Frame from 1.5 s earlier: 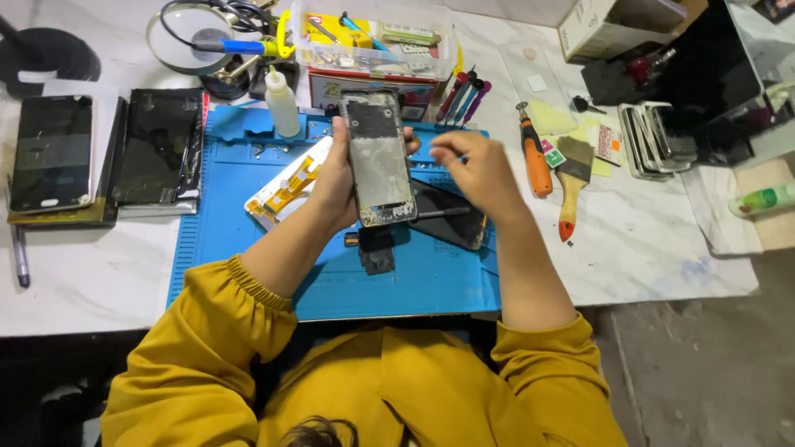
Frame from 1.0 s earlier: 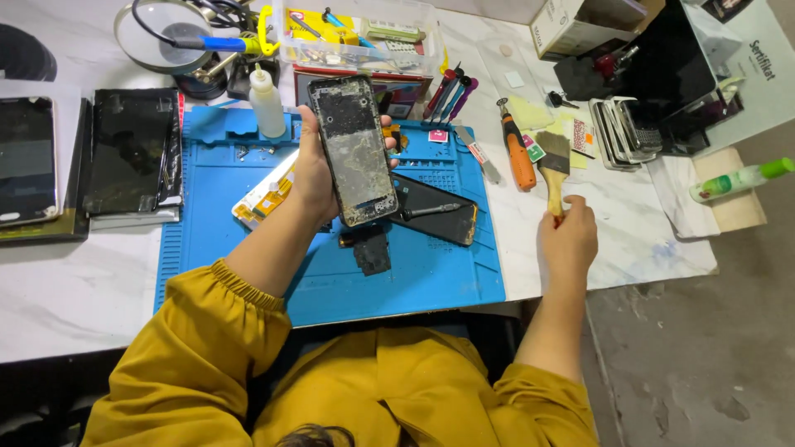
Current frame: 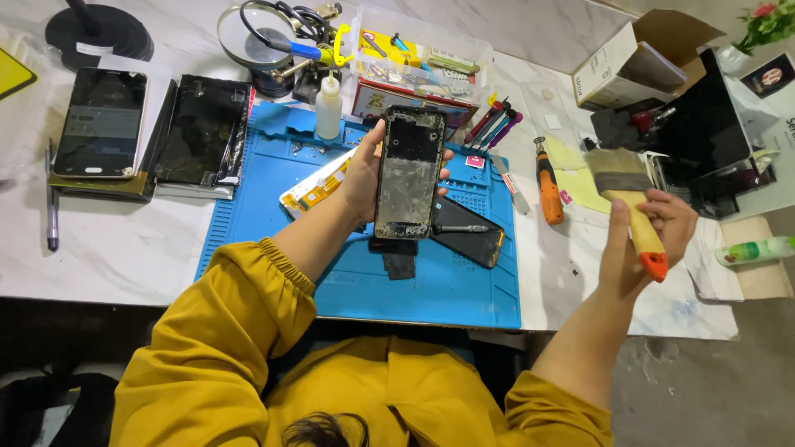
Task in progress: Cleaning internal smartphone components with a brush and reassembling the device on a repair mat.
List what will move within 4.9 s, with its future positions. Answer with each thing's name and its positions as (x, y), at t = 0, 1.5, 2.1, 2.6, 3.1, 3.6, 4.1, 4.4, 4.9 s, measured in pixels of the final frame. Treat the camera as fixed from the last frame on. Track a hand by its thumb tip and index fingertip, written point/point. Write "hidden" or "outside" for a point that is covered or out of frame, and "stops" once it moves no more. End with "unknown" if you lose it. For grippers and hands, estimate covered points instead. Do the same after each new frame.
wooden paintbrush with orange tip: (631, 209) (494, 169) (537, 151) (522, 158) (511, 155) (546, 150) (520, 152) (490, 179) (492, 182)
left hand: (386, 121)/(445, 137) (396, 128)/(433, 146) (398, 121)/(439, 138) (404, 132)/(436, 147) (411, 135)/(439, 152) (391, 117)/(446, 144) (407, 131)/(449, 154) (398, 127)/(447, 145) (401, 127)/(444, 140)
right hand: (621, 199)/(641, 209) (479, 175)/(480, 146) (528, 153)/(532, 129) (514, 162)/(522, 137) (503, 161)/(510, 135) (547, 152)/(556, 135) (524, 150)/(525, 141) (489, 175)/(488, 168) (486, 180)/(483, 172)

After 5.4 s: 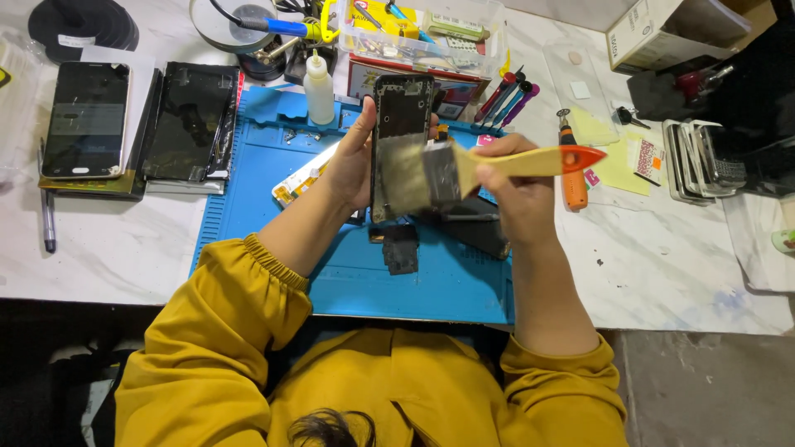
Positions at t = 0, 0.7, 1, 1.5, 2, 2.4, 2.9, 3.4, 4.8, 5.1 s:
disassembled smartphone frame: (401, 143) (382, 132) (383, 131) (380, 131) (387, 132) (396, 141) (396, 147) (400, 148) (368, 126) (361, 119)
wooden paintbrush with orange tip: (484, 168) (446, 199) (449, 196) (474, 170) (482, 171) (470, 184) (481, 156) (490, 154) (471, 189) (486, 163)
left hand: (368, 104)/(440, 121) (346, 90)/(413, 98) (345, 89)/(414, 104) (337, 89)/(408, 99) (346, 93)/(418, 108) (363, 99)/(426, 112) (370, 98)/(437, 108) (369, 97)/(429, 108) (326, 83)/(388, 89) (314, 78)/(392, 78)
right hand: (481, 164)/(480, 150) (441, 200)/(439, 195) (440, 196)/(436, 185) (461, 174)/(466, 161) (476, 171)/(483, 162) (456, 188)/(459, 172) (465, 166)/(473, 154) (481, 161)/(488, 146) (458, 185)/(457, 185) (484, 165)/(483, 153)

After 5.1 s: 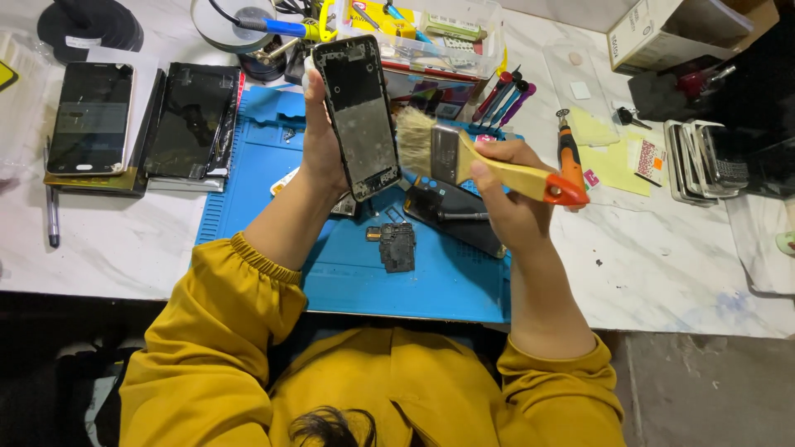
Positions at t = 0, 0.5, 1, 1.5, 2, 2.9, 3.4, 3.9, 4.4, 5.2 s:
disassembled smartphone frame: (358, 118) (345, 109) (344, 108) (363, 124) (357, 116) (359, 120) (368, 125) (388, 142) (387, 145) (367, 130)
wooden paintbrush with orange tip: (482, 161) (480, 160) (450, 179) (428, 203) (463, 182) (447, 191) (479, 161) (498, 157) (448, 188) (478, 199)
left hand: (311, 77)/(389, 77) (290, 78)/(366, 82) (295, 83)/(369, 84) (322, 95)/(378, 91) (306, 86)/(380, 91) (308, 85)/(383, 91) (322, 88)/(389, 94) (356, 93)/(414, 89) (351, 96)/(415, 113) (322, 83)/(389, 92)
right hand: (480, 163)/(479, 152) (475, 161)/(475, 153) (443, 177)/(440, 176) (422, 203)/(418, 188) (459, 183)/(459, 175) (439, 191)/(436, 183) (475, 161)/(478, 156) (499, 159)/(503, 151) (446, 182)/(445, 176) (466, 193)/(464, 192)

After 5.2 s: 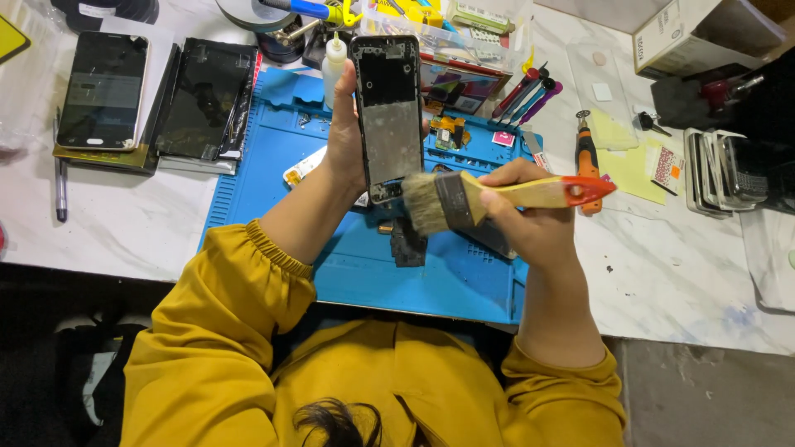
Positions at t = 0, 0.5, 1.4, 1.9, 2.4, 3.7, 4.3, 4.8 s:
disassembled smartphone frame: (390, 119) (389, 117) (390, 109) (393, 106) (384, 100) (394, 114) (406, 128) (416, 157)
wooden paintbrush with orange tip: (499, 197) (475, 200) (453, 229) (434, 233) (427, 235) (508, 169) (448, 226) (514, 154)
left hand: (348, 68)/(415, 82) (343, 69)/(420, 73) (352, 68)/(419, 77) (361, 69)/(420, 76) (347, 66)/(410, 65) (357, 65)/(422, 73) (383, 74)/(431, 85) (417, 98)/(453, 132)
right hand: (488, 191)/(485, 189) (472, 206)/(472, 189) (447, 239)/(443, 223) (431, 233)/(428, 230) (419, 239)/(416, 232) (504, 169)/(505, 162) (434, 230)/(423, 217) (510, 167)/(509, 147)

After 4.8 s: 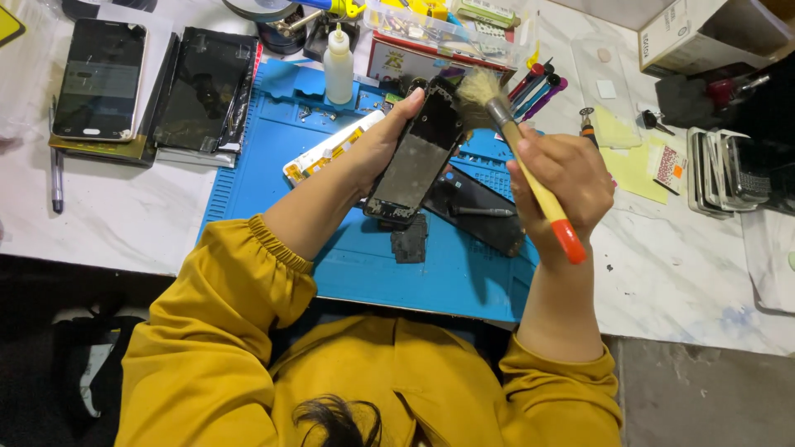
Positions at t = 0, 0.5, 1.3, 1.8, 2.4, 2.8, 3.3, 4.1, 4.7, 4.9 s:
disassembled smartphone frame: (417, 151) (399, 120) (423, 167) (417, 151) (421, 158) (418, 134) (407, 125) (394, 120) (401, 121) (410, 133)
wooden paintbrush with orange tip: (517, 150) (464, 220) (539, 153) (532, 152) (543, 147) (482, 183) (467, 187) (519, 166) (475, 199) (520, 151)
left hand: (419, 92)/(455, 127) (375, 60)/(423, 76) (433, 100)/(457, 137) (411, 83)/(446, 103) (417, 97)/(452, 121) (395, 81)/(441, 108) (382, 69)/(436, 98) (360, 62)/(420, 75) (374, 62)/(430, 83) (388, 72)/(436, 95)
right hand: (512, 163)/(512, 143) (453, 227)/(447, 211) (548, 154)/(556, 147) (523, 145)/(533, 145) (563, 153)/(568, 148) (479, 177)/(478, 174) (461, 183)/(459, 178) (514, 166)/(515, 157) (465, 197)/(465, 183) (520, 149)/(520, 150)

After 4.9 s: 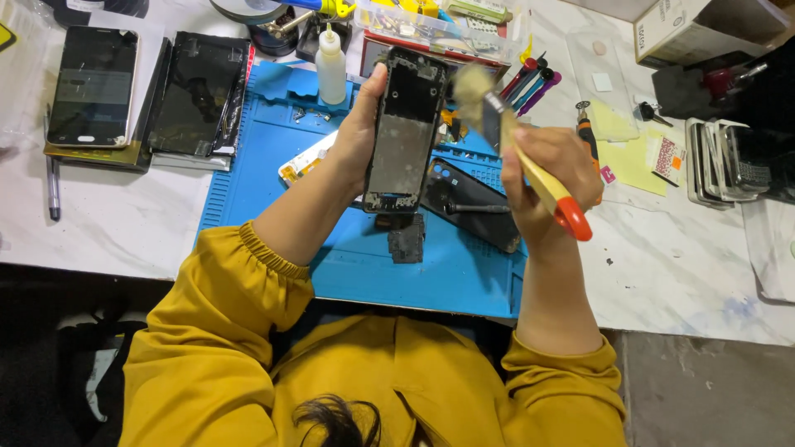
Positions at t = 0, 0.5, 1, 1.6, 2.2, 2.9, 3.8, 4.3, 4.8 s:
disassembled smartphone frame: (405, 132) (389, 114) (409, 144) (398, 125) (405, 131) (405, 138) (389, 118) (367, 102) (367, 100)
wooden paintbrush with orange tip: (515, 147) (467, 194) (503, 149) (523, 170) (443, 197) (525, 129) (466, 178) (456, 173) (462, 172)
left hand: (381, 71)/(431, 92) (353, 58)/(412, 69) (396, 85)/(439, 104) (367, 66)/(425, 83) (388, 78)/(424, 106) (391, 77)/(437, 110) (358, 59)/(408, 73) (320, 57)/(379, 67) (319, 54)/(374, 63)
right hand: (515, 145)/(516, 145) (457, 205)/(456, 193) (496, 166)/(502, 156) (521, 177)/(522, 162) (436, 211)/(431, 197) (521, 143)/(523, 130) (462, 181)/(466, 169) (449, 174)/(450, 167) (454, 175)/(454, 168)

